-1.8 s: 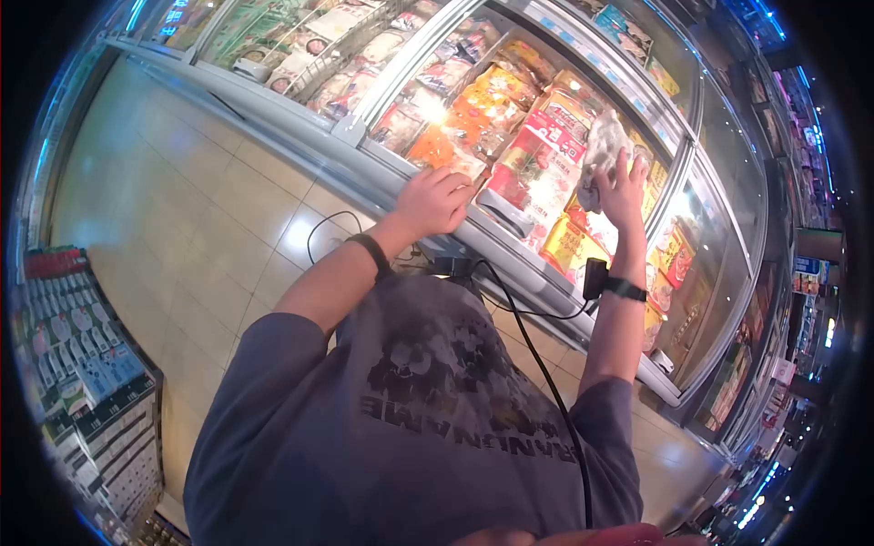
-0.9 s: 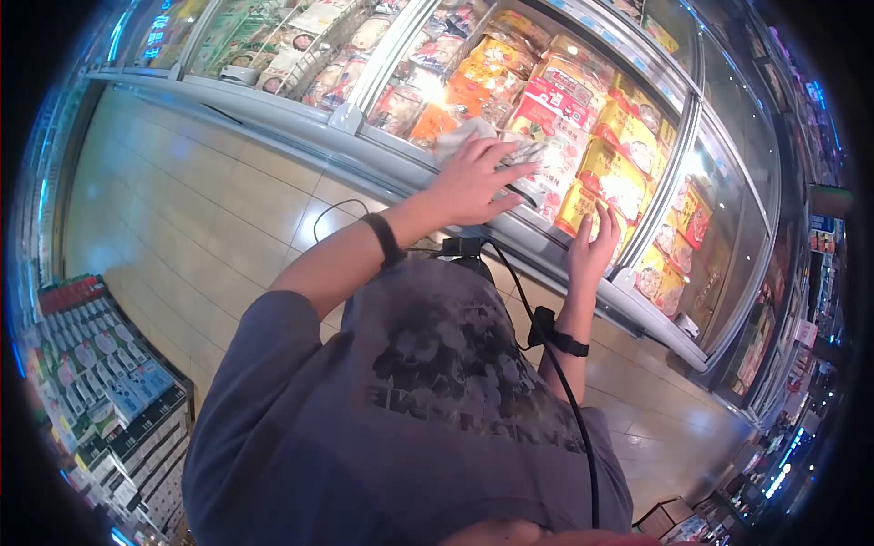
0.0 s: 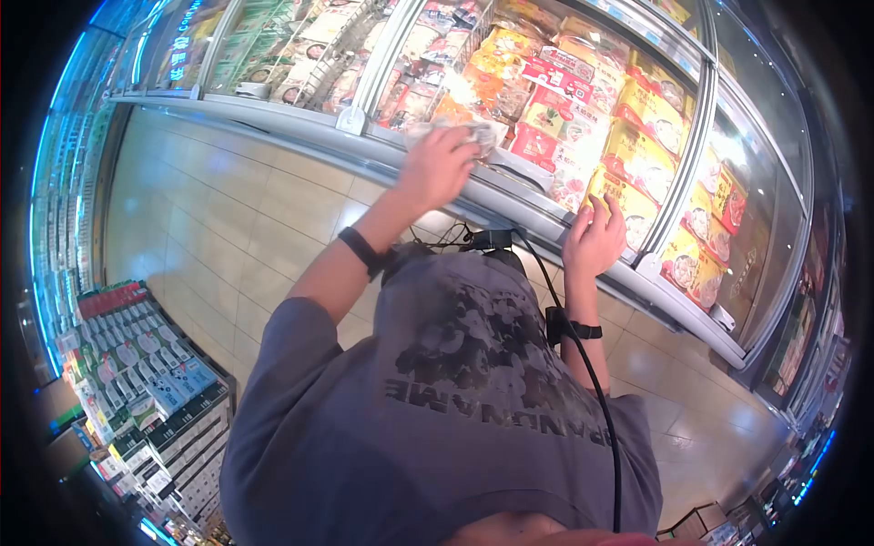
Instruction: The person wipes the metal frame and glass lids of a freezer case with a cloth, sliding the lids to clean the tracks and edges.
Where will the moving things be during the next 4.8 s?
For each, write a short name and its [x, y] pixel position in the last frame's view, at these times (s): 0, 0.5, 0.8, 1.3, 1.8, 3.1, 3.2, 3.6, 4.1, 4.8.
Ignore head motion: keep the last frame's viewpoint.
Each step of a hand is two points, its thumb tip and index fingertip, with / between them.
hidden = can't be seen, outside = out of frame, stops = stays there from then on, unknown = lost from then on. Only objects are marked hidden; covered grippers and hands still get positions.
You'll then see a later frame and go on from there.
grey-white cleaning cloth: [457, 136] [449, 140] [402, 116] [459, 149] [470, 175] [474, 161] [472, 161] [377, 112] [458, 174] [256, 189]
left hand: [468, 162]/[470, 148] [458, 173]/[466, 172] [410, 136]/[415, 133] [469, 181]/[483, 175] [518, 208]/[529, 202] [502, 203]/[515, 200] [503, 203]/[516, 199] [387, 120]/[398, 116] [453, 151]/[459, 142] [237, 176]/[240, 165]
right hand: [587, 207]/[594, 196] [586, 211]/[594, 198] [594, 216]/[603, 204] [600, 216]/[607, 204] [605, 217]/[608, 210] [629, 232]/[619, 225] [628, 232]/[618, 225] [625, 229]/[614, 224] [621, 222]/[603, 218] [274, 181]/[281, 173]

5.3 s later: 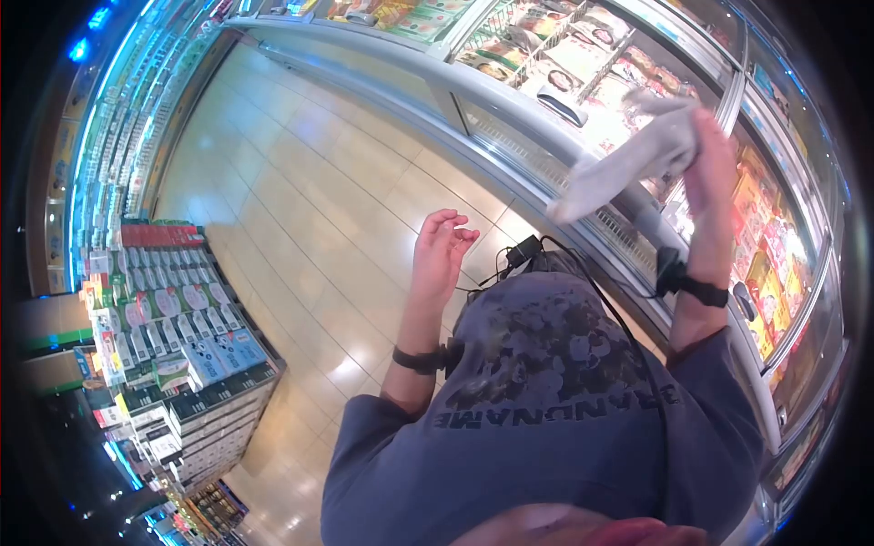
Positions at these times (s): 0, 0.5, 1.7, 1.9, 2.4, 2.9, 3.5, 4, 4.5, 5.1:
grey-white cleaning cloth: [639, 154] [660, 120] [619, 108] [613, 106] [497, 66] [519, 35] [552, 12] [557, 70] [539, 31] [539, 47]
left hand: [451, 221]/[456, 213] [442, 201]/[450, 196] [452, 67]/[461, 68] [437, 68]/[447, 70] [411, 67]/[420, 68] [393, 66]/[400, 67] [407, 74]/[413, 75] [409, 82]/[420, 85] [508, 52]/[521, 54] [568, 77]/[580, 77]
right hand: [696, 111]/[679, 106] [633, 136]/[634, 136] [525, 117]/[550, 122] [520, 112]/[541, 121] [442, 64]/[452, 54] [502, 36]/[539, 27] [564, 12]/outside [607, 68]/[609, 54] [624, 134]/[639, 124] [630, 149]/[636, 138]

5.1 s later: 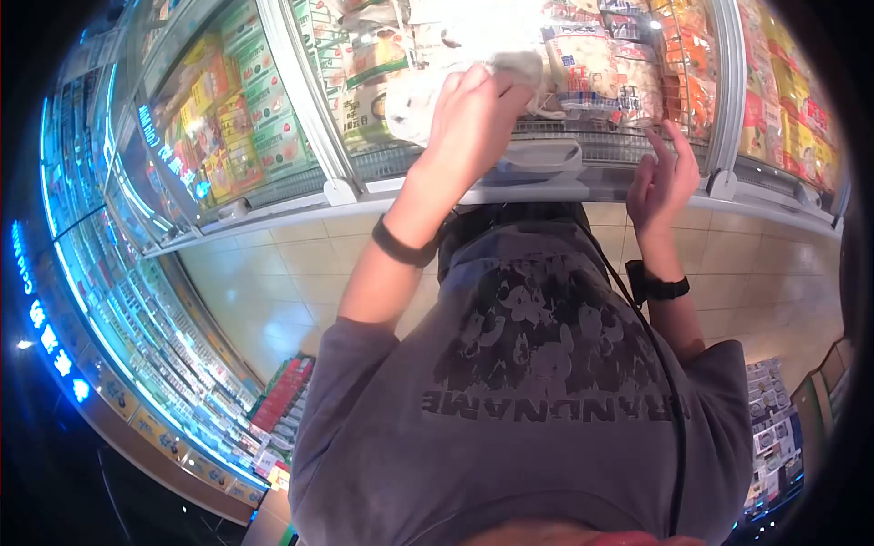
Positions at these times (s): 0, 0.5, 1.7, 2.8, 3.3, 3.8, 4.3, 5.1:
grey-white cleaning cloth: [434, 101] [428, 117] [427, 117] [441, 102] [470, 93] [469, 97] [460, 103] [489, 89]
left hand: [511, 112]/[526, 100] [509, 141]/[520, 141] [483, 145]/[496, 139] [498, 137]/[506, 138] [523, 129]/[535, 134] [542, 136]/[545, 133] [526, 130]/[530, 127] [555, 124]/[551, 127]
right hand: [649, 153]/[649, 129] [643, 152]/[648, 130] [654, 156]/[658, 135] [657, 161]/[651, 141] [658, 163]/[647, 143] [658, 163]/[647, 145] [657, 161]/[653, 144] [655, 155]/[668, 146]

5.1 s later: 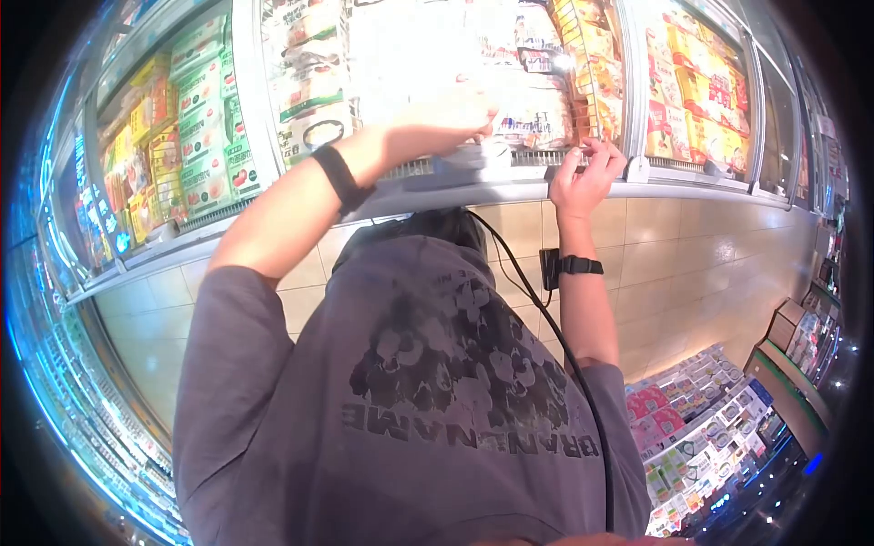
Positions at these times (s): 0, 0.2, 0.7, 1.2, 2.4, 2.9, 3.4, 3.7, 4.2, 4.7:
grey-white cleaning cloth: [423, 106] [441, 93] [475, 88] [457, 119] [602, 73] [525, 103] stops
left hand: [487, 126]/[482, 132] [506, 123]/[497, 127] [503, 95]/[511, 99] [425, 90]/[440, 80] [381, 144]/[395, 122] [300, 180]/[285, 158] [276, 190]/[262, 179] [276, 192]/[262, 181] [283, 196]/[272, 182] [288, 194]/[282, 181]
right hand: [574, 150]/[585, 140] [576, 148]/[585, 137] [569, 128]/[574, 112] [467, 114]/[466, 102] [692, 73]/[686, 43] [433, 146]/[445, 136] [443, 141]/[445, 135] [434, 137]/[435, 135] [425, 155]/[428, 155] [433, 164]/[425, 154]

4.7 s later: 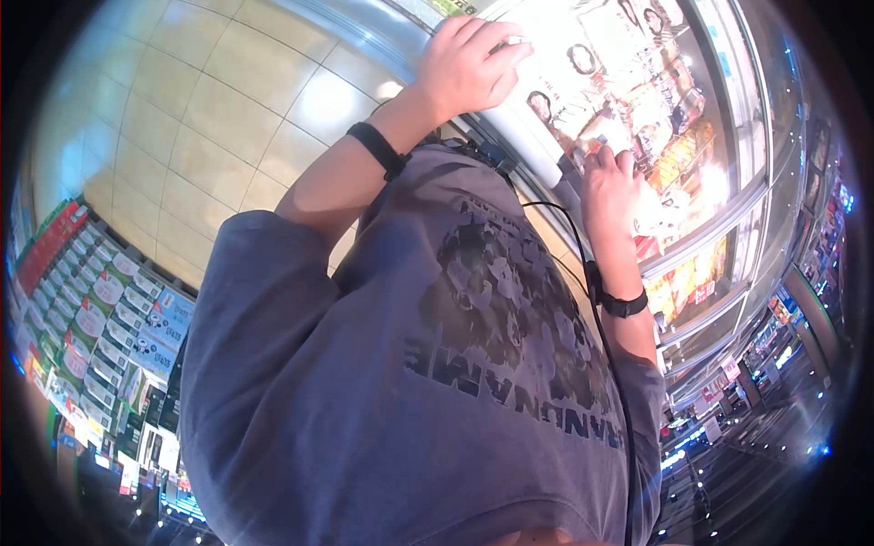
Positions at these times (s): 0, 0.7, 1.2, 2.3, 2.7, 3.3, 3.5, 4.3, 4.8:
grey-white cleaning cloth: [655, 207] [655, 207] [614, 179] [639, 159] [515, 63] [463, 64] [468, 70] [502, 86] [550, 108]
left hand: [508, 62]/[528, 53] [535, 76]/[549, 68] [583, 173]/[597, 159] [640, 146]/[654, 139] [668, 170]/[695, 173] [582, 132]/[592, 128] [595, 150]/[601, 145] [616, 183]/[619, 185] [620, 192]/[620, 197]
right hand: [594, 176]/[593, 162] [585, 201]/[586, 174] [584, 216]/[619, 202] [680, 169]/[685, 157] [703, 194]/[712, 179] [637, 233]/[646, 227] [633, 235]/[640, 227] [629, 238]/[637, 229] [624, 236]/[634, 229]

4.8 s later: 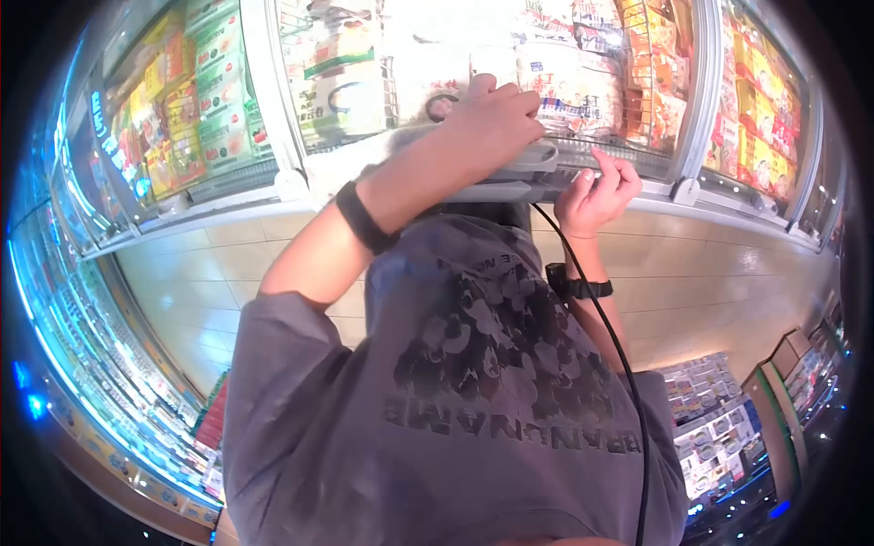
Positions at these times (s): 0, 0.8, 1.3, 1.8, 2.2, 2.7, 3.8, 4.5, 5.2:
grey-white cleaning cloth: [376, 153] [372, 153] [366, 154] [359, 156] [362, 155] [405, 138] [428, 162] [353, 159] [359, 182]
left hand: [516, 139]/[525, 141] [477, 133]/[489, 133] [486, 130]/[497, 133] [482, 130]/[494, 129] [485, 127]/[500, 131] [505, 130]/[519, 134] [476, 137]/[481, 138] [440, 151]/[449, 150] [456, 152]/[463, 149]

